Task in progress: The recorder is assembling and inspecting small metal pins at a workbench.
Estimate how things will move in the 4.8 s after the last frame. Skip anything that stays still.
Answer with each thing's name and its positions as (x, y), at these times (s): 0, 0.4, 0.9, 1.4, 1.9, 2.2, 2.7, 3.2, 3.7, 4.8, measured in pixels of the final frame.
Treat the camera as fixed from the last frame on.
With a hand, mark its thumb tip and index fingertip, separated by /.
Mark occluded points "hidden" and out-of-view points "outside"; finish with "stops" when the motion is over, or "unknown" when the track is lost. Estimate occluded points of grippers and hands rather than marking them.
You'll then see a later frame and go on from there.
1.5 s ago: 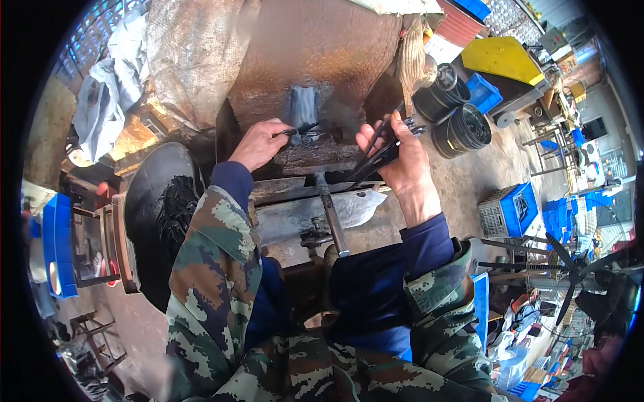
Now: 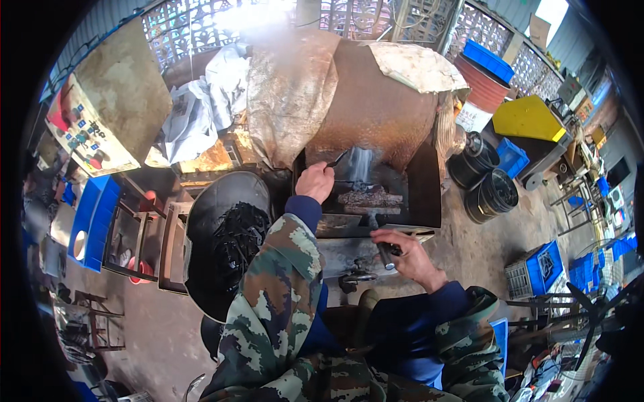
bundle of dark metal blades: (393, 248) (406, 191) (390, 143) (387, 138) stops
hinged clamp with steel lever handle: (382, 247) (400, 185) (383, 128) (380, 121) stops
flat metal blade: (335, 161) (344, 144) (347, 145) (340, 149) stops
left hand: (329, 168)/(326, 171) (337, 155)/(334, 155) (344, 156)/(342, 157) (335, 157)/(335, 161) stops
right hand: (386, 256)/(376, 240) (380, 188)/(382, 179) (376, 130)/(381, 128) (373, 124)/(379, 122) stops

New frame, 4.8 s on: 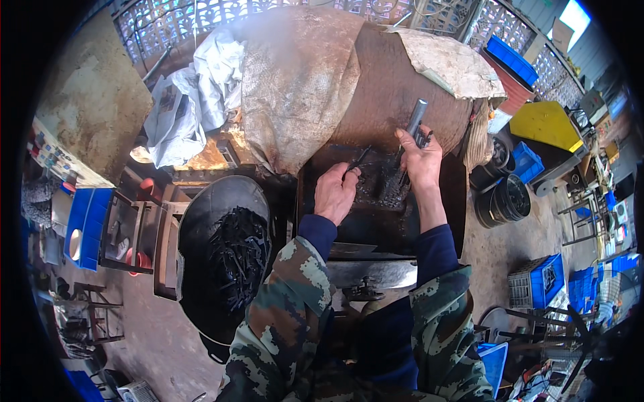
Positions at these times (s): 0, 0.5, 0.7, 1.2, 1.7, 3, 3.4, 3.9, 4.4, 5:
bundle of dark metal blades: (417, 149) (416, 150) (416, 150) (417, 150) (416, 149) (418, 150) (417, 150) (417, 150) (417, 150) (425, 175)
hinged clamp with steel lever handle: (412, 128) (411, 128) (411, 128) (412, 128) (412, 128) (413, 127) (412, 127) (412, 128) (412, 128) (416, 154)
right hand: (398, 130)/(406, 128) (398, 130)/(405, 129) (399, 130)/(406, 128) (398, 129)/(406, 128) (398, 130)/(406, 129) (398, 130)/(406, 129) (398, 130)/(405, 130) (398, 130)/(405, 130) (400, 130)/(403, 131) (404, 156)/(405, 154)

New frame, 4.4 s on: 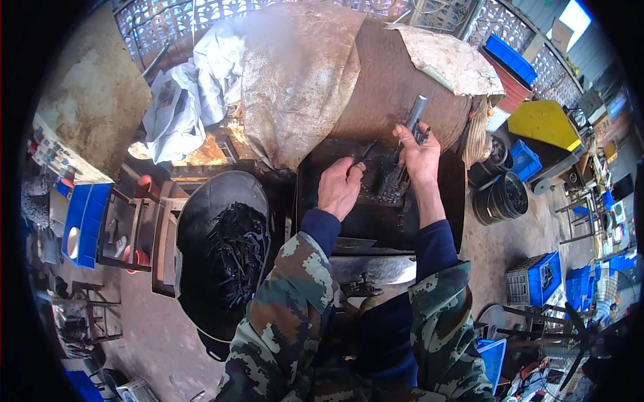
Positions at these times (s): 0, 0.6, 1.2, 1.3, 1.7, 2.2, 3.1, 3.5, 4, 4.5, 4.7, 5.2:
bundle of dark metal blades: (416, 146) (424, 170) (408, 267) (395, 277) (438, 243) (434, 213) (440, 225) (440, 225) (450, 230) (430, 257) (409, 285) (422, 268)
hinged clamp with steel lever handle: (411, 124) (415, 149) (400, 271) (392, 280) (392, 276) (392, 276) (392, 276) (392, 276) (392, 276) (392, 276) (393, 277) (403, 262)
flat metal blade: hidden hidden hidden (371, 200) (371, 200) (406, 174) (429, 206) (438, 208) hidden hidden hidden hidden
flat metal blade: (364, 154) (369, 154) (379, 181) (374, 187) (371, 197) (403, 184) (382, 197) (380, 197) (389, 207) (379, 208) (374, 205) (368, 193)
left hand: (357, 166)/(357, 168) (356, 161)/(355, 162) (362, 180)/(355, 179) (358, 185)/(350, 183) (355, 196)/(356, 194) (385, 186)/(386, 194) (358, 194)/(361, 189) (355, 200)/(363, 195) (360, 196)/(361, 191) (344, 189)/(342, 186) (338, 186)/(335, 184) (341, 173)/(336, 172)
right hand: (398, 126)/(401, 127) (403, 151)/(404, 150) (390, 275)/(393, 256) (392, 280)/(390, 263) (414, 247)/(416, 239) (428, 188)/(424, 187) (451, 190)/(439, 196) (461, 191)/(449, 194) (458, 199)/(454, 200) (414, 263)/(410, 253) (404, 287)/(397, 272) (396, 272)/(399, 252)

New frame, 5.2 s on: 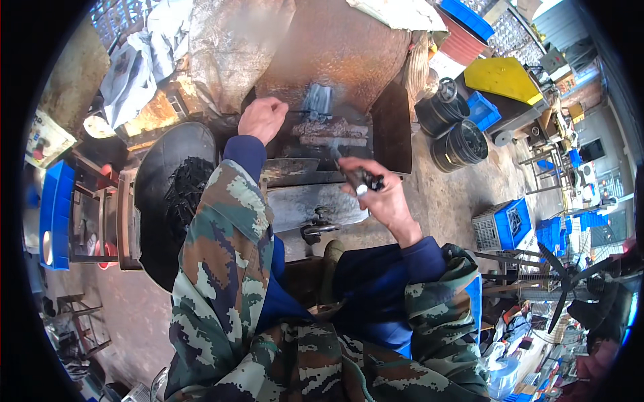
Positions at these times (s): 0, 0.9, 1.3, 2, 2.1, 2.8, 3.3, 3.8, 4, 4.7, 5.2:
bundle of dark metal blades: (372, 182) (360, 78) (357, 74) (361, 77) (353, 73) stops
hinged clamp with steel lever handle: (351, 176) (348, 56) (348, 51) (353, 53) (344, 49) stops
flat metal blade: (308, 112) (293, 74) stops
left hand: (285, 105)/(281, 107) (286, 94)/(286, 94) (286, 95)/(285, 96) (213, 125)/(214, 122) (191, 158)/(191, 155) (206, 227)/(194, 213) (207, 227)/(193, 213) (202, 225)/(190, 211) (199, 222)/(189, 208) (179, 207)/(177, 192) (192, 203)/(191, 191)
right hand: (345, 188)/(346, 167) (341, 53)/(346, 59) (340, 50)/(344, 56) (349, 53)/(350, 57) (342, 50)/(343, 54) stops

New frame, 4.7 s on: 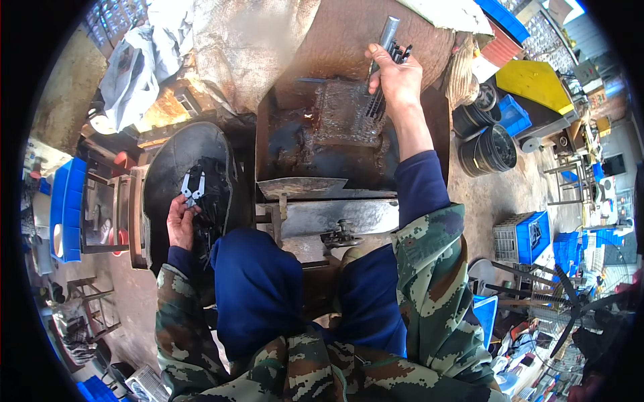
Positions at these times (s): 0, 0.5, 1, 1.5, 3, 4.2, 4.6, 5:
small bunch of metal blades: (192, 191) (196, 189) (201, 205) (198, 220) (204, 214) hidden (210, 223) (188, 211)
left hand: (190, 212)/(188, 196) (205, 207)/(204, 195) (200, 207)/(203, 203) (188, 207)/(195, 207) (211, 219)/(205, 209) (221, 224)/(221, 223) (214, 231)/(211, 223) (187, 223)/(189, 220)

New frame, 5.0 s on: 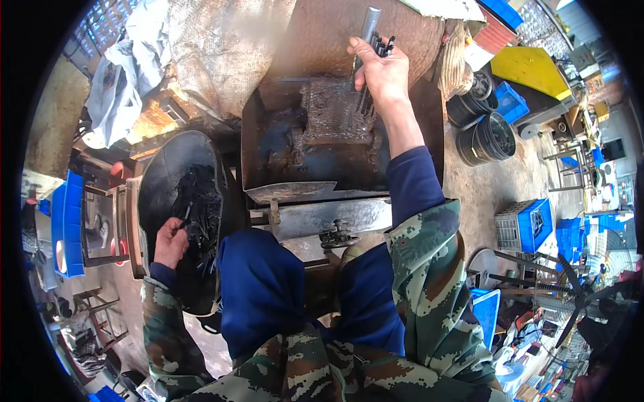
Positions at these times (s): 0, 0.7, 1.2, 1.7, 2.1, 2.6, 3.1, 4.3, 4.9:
bundle of dark metal blades: (374, 72) (379, 74) (375, 74) (400, 133) (387, 201) (391, 219) (435, 161) (423, 167) (424, 167)
hinged clamp with steel lever handle: (364, 40) (369, 40) (365, 40) (385, 107) (373, 201) (362, 224) stops
flat metal blade: (300, 78) (300, 78) (300, 78) (300, 78) (300, 78) (300, 78) (300, 78) (405, 136) hidden
small bunch of metal blades: (184, 219) (245, 67) (300, 61) (282, 71) (306, 87) (314, 117) (328, 121) (316, 119) (334, 133)
left hand: (184, 232)/(185, 229) (245, 92)/(252, 82) (295, 68)/(310, 66) (278, 93)/(292, 92) (306, 108)/(315, 103) (307, 129)/(300, 122) (314, 128)/(306, 123) (304, 131)/(309, 130) (314, 139)/(321, 129)
right hand: (353, 40)/(354, 45) (359, 41)/(359, 49) (354, 40)/(356, 48) (364, 114)/(367, 108) (359, 213)/(362, 185) (381, 232)/(373, 213) (442, 125)/(435, 126) (438, 124)/(422, 125) (453, 133)/(441, 133)

